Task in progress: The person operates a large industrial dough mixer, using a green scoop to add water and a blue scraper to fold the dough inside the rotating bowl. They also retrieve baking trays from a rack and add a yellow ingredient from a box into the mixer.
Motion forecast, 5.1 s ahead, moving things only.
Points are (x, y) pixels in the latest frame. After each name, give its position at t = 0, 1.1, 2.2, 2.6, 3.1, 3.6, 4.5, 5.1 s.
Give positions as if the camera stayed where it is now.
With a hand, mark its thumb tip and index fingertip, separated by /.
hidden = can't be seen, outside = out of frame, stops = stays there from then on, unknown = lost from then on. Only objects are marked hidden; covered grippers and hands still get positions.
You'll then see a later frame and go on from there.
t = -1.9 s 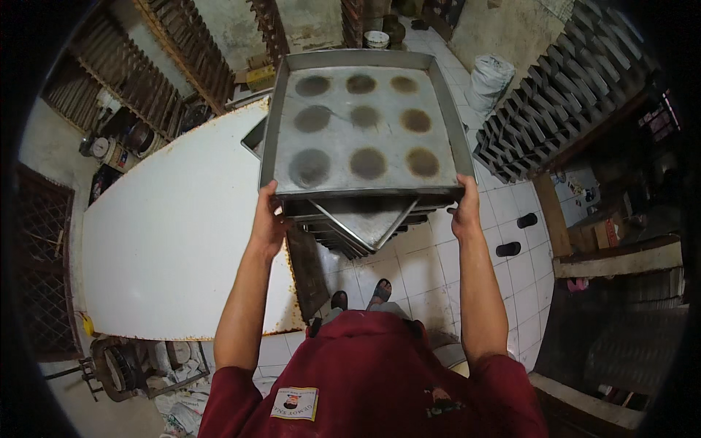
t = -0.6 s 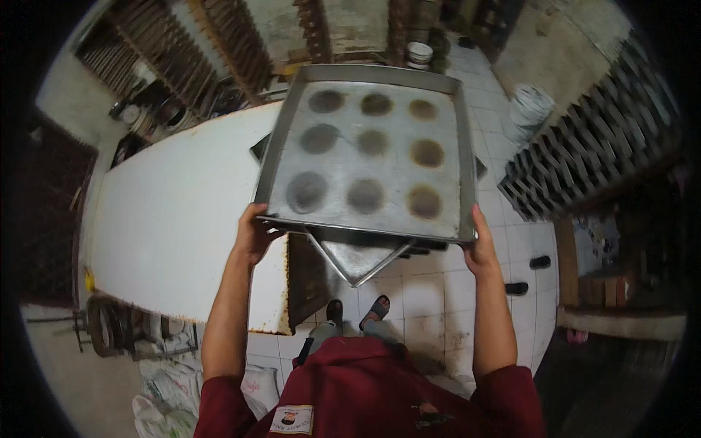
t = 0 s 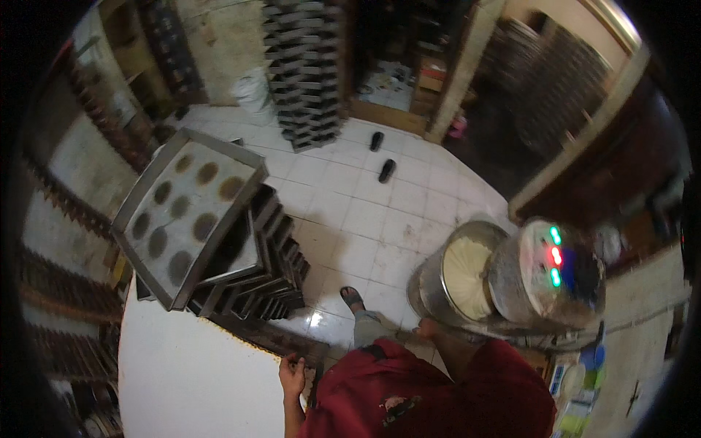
blue plastic dough scraper: (579, 270) (579, 270) (569, 269) (472, 274) (468, 274) (472, 277) (464, 284) (459, 283)
large mass of pale dough: (468, 276) (472, 258) (473, 252) stops
left hand: (302, 359)/(295, 356) (303, 361)/(293, 361) (379, 207)/(374, 209) (365, 216)/(360, 220) (348, 228)/(341, 232) (358, 215)/(352, 219) (361, 221)/(354, 225) (368, 224)/(362, 228)
right hand: (413, 329)/(419, 325) (463, 287)/(469, 283) (570, 270)/(575, 265) (470, 279)/(473, 276) (465, 279)/(472, 273) (468, 283)/(475, 277) (457, 294)/(462, 290) (458, 292)/(466, 286)

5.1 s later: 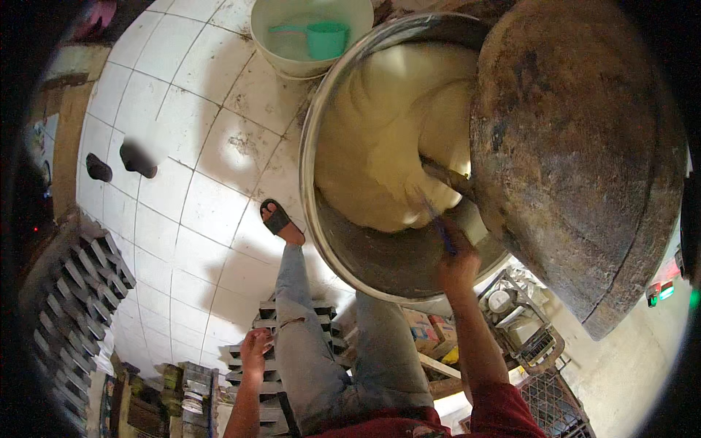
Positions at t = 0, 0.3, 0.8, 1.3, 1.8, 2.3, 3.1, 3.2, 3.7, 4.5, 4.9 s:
blue plastic dough scraper: (438, 224) (401, 230) (376, 251) (386, 246) (450, 252) (397, 252) (365, 268) (455, 246) (413, 276) (382, 264) (423, 232)
left hand: (261, 333)/(264, 330) (278, 324)/(280, 317) (347, 233)/(305, 203) (358, 262)/(323, 229) (369, 271)/(340, 237) (371, 277)/(339, 247) (363, 279)/(333, 245) (376, 280)/(348, 248) (378, 286)/(350, 254) (371, 277)/(337, 241) (375, 275)/(339, 237)
right hand: (453, 239)/(452, 210) (427, 259)/(429, 225) (383, 238)/(361, 204) (395, 236)/(377, 213) (399, 242)/(390, 227) (387, 251)/(390, 247) (401, 265)/(400, 258) (419, 251)/(420, 246) (410, 260)/(410, 255) (428, 244)/(429, 241) (436, 233)/(435, 227)

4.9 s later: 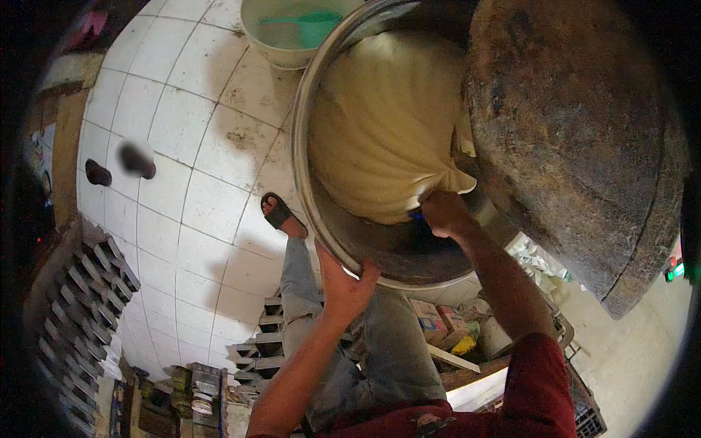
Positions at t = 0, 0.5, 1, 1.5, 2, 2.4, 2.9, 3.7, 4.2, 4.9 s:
blue plastic dough scraper: (419, 217) (397, 249) (372, 259) (395, 257) (418, 211) (378, 264) (373, 251) (445, 172) (419, 185) (425, 191)
left hand: (370, 262)/(329, 225) (371, 264)/(331, 232) (353, 255)/(306, 222) (370, 264)/(326, 226) (367, 266)/(327, 232) (358, 265)/(318, 232) (360, 266)/(323, 232) (306, 269)/(271, 240) (270, 290)/(254, 268) (251, 307)/(238, 286)
right hand: (431, 215)/(431, 209) (423, 226)/(425, 224) (430, 215)/(432, 214) (438, 221)/(439, 217) (442, 226)/(445, 224) (410, 248)/(414, 246) (415, 227)/(420, 226) (452, 204)/(454, 184) (433, 217)/(431, 197) (437, 211)/(435, 192)

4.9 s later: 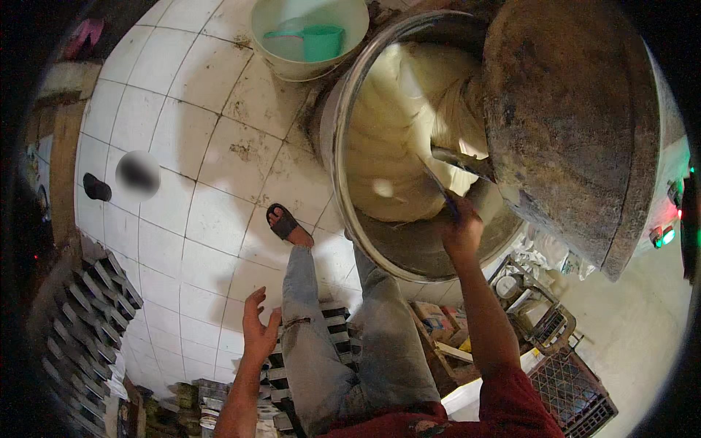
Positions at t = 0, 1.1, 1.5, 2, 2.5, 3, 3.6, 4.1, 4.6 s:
blue plastic dough scraper: (441, 193) (507, 204) (491, 193) (487, 195) (404, 233) (456, 161) (485, 143) (445, 227) (422, 175)
left hand: (276, 311)/(262, 290) (300, 322)/(289, 306) (305, 315)/(294, 302) (309, 318)/(299, 303) (397, 289)/(399, 267) (414, 169)/(427, 151) (463, 144)/(462, 141) (446, 275)/(438, 227) (408, 321)/(413, 285)
right hand: (452, 211)/(450, 193) (507, 216)/(515, 213) (503, 201)/(505, 203) (502, 212)/(503, 203) (436, 277)/(427, 247) (444, 287)/(457, 261) (424, 292)/(426, 265) (456, 265)/(453, 241) (438, 197)/(428, 176)

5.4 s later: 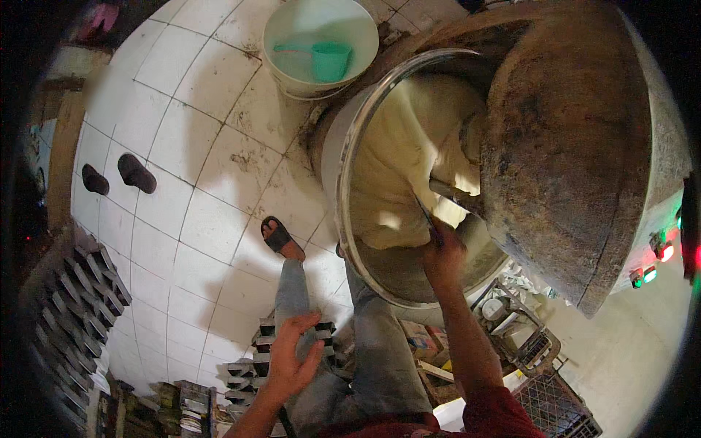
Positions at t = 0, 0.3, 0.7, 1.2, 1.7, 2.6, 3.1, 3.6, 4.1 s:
blue plastic dough scraper: (428, 219) (416, 208) (427, 224) (464, 225) (430, 216) (452, 239) (617, 421) hidden hidden
large mass of pale dough: (407, 159) (407, 159) (407, 159) (407, 159) (407, 159) (407, 159) (407, 159) (407, 159) (422, 151)
left hand: (318, 342)/(316, 320) (324, 336)/(320, 314) (323, 342)/(317, 322) (312, 357)/(306, 339) (302, 345)/(295, 327) (316, 359)/(307, 341) (315, 352)/(308, 335) (253, 350)/(247, 333) (261, 354)/(255, 342)
right hand: (434, 238)/(437, 216) (425, 236)/(428, 218) (440, 248)/(441, 222) (454, 242)/(457, 225) (440, 237)/(438, 222) (434, 257)/(440, 230) (609, 399)/(626, 378) unknown

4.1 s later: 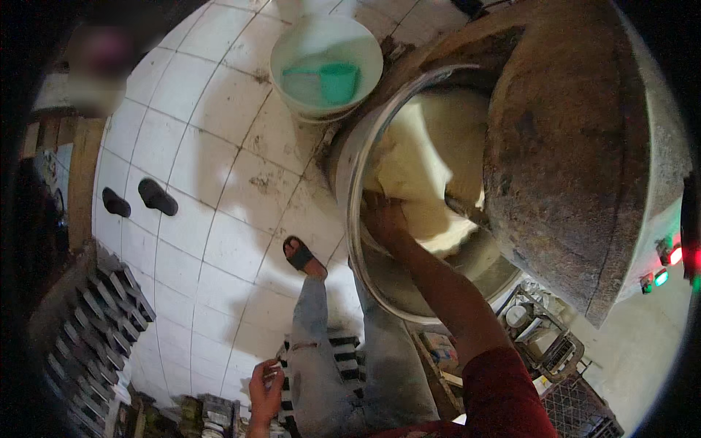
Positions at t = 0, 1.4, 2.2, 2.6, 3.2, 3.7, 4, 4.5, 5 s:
large mass of pale dough: (422, 170) (413, 182) (405, 181) (405, 183) (412, 185) (415, 181) (407, 175) stops
left hand: (282, 372)/(277, 362) (308, 377)/(303, 366) (310, 377)/(306, 368) (313, 374)/(309, 364) (290, 371)/(288, 361) (284, 365)/(282, 357) (268, 371)/(268, 362) (272, 370)/(272, 361) (268, 367)/(268, 356)
right hand: (374, 226)/(363, 205) (395, 256)/(380, 230) (404, 273)/(388, 248) (377, 228)/(373, 200) (373, 237)/(364, 211) (381, 235)/(371, 216) (402, 266)/(382, 244) (400, 277)/(391, 246) (389, 257)/(380, 226)

